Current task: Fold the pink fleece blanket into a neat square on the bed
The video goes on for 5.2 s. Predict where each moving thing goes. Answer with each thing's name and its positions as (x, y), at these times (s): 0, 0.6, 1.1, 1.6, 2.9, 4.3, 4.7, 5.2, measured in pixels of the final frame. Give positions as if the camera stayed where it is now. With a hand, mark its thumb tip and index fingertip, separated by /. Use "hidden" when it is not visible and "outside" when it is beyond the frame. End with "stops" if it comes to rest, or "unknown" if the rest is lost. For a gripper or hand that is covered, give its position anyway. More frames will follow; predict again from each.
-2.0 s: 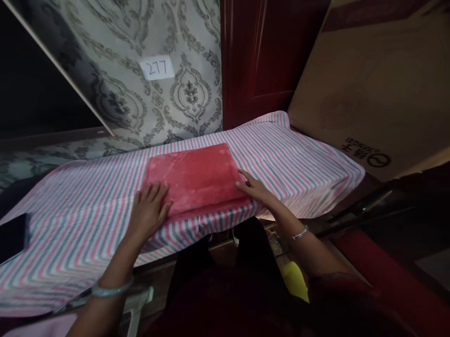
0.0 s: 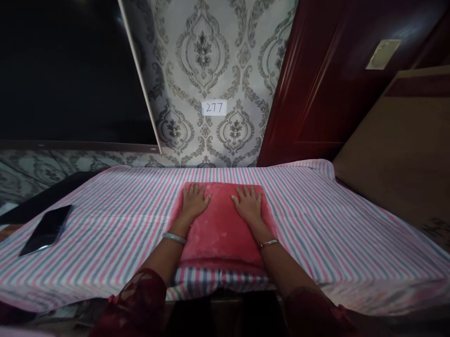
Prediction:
right hand: (233, 196)/(237, 188) (233, 197)/(238, 188) (234, 197)/(238, 188) (235, 197)/(238, 188) (253, 247)/(251, 225) (245, 189)/(246, 189) (246, 189)/(247, 187) (241, 195)/(240, 187)

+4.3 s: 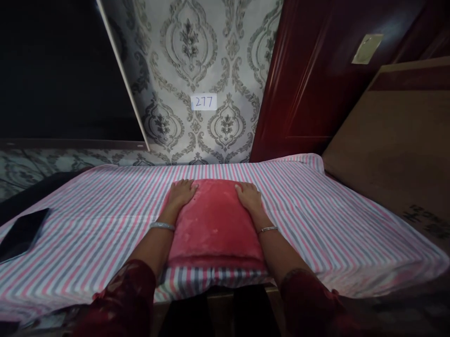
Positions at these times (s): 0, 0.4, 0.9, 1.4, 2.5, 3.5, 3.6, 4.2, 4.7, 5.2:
left hand: (196, 185)/(195, 181) (192, 184)/(192, 183) (211, 189)/(207, 178) (222, 210)/(219, 196) (228, 269)/(230, 241) (199, 246)/(201, 228) (215, 252)/(217, 230) (224, 263)/(228, 238) (220, 253)/(225, 235) (239, 198)/(239, 188)
right hand: (237, 186)/(238, 185) (238, 186)/(239, 184) (233, 192)/(232, 183) (228, 205)/(226, 193) (223, 224)/(216, 212) (233, 217)/(225, 209) (227, 213)/(218, 204) (220, 192)/(219, 183) unknown

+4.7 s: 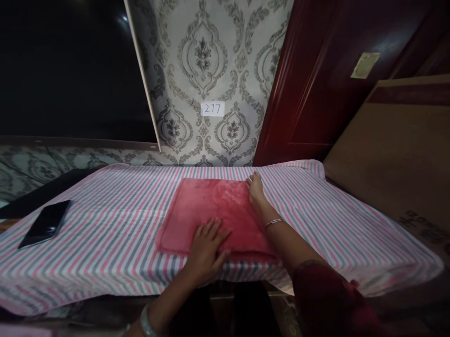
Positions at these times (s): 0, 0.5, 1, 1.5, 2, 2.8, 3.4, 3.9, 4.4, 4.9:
left hand: (225, 246)/(230, 230) (243, 198)/(243, 189) (208, 184)/(205, 181) (204, 183)/(202, 180) (231, 228)/(229, 212) (188, 219)/(184, 205) (206, 228)/(205, 212) (206, 228)/(205, 212) (206, 230)/(206, 213) (206, 186)/(205, 186)

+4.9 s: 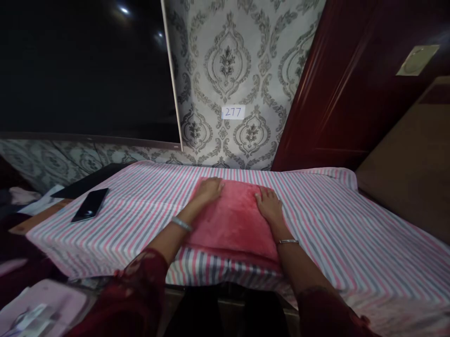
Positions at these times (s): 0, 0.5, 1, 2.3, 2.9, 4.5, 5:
pink fleece blanket: (232, 217) (232, 217) (232, 217) (232, 217) (232, 217) (246, 190) (238, 174)
left hand: (222, 185)/(221, 185) (216, 182)/(215, 181) (221, 183)/(218, 177) (219, 223)/(219, 209) (193, 242)/(194, 217) (276, 175)/(270, 174) unknown
right hand: (257, 194)/(261, 188) (258, 194)/(261, 188) (258, 194)/(262, 188) (252, 222)/(254, 210) (280, 265)/(281, 235) (274, 246)/(260, 245) (282, 224)/(248, 215)

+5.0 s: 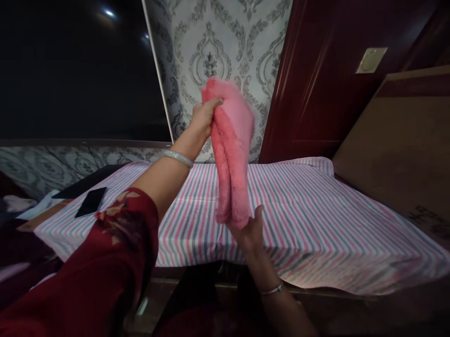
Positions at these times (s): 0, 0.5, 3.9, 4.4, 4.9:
pink fleece blanket: (225, 166) (218, 155) (204, 194) stops
right hand: (256, 201)/(231, 198) (253, 166)/(252, 164) (277, 203)/(282, 196) (269, 199)/(270, 196) (237, 192)/(235, 199)

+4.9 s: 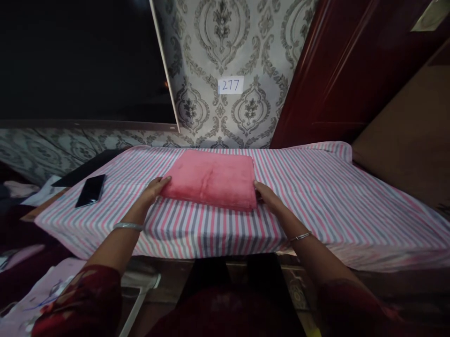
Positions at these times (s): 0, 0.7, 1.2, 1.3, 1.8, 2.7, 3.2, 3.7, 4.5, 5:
pink fleece blanket: (212, 180) (220, 192) stops
left hand: (172, 177)/(167, 178) (179, 195)/(176, 194) (186, 169)/(184, 176) (187, 166)/(184, 173) (188, 166)/(186, 168) (213, 179)/(209, 168) (214, 170)/(211, 163) (215, 171)/(214, 164) (199, 163)/(193, 159) (219, 207)/(218, 189)
right hand: (251, 180)/(248, 188) (260, 192)/(259, 186) (254, 172)/(252, 178) (254, 169)/(252, 175) (252, 170)/(253, 170) (224, 179)/(227, 168) (226, 168)/(225, 163) (226, 169)/(224, 165) (239, 164)/(240, 162) (225, 201)/(225, 187)

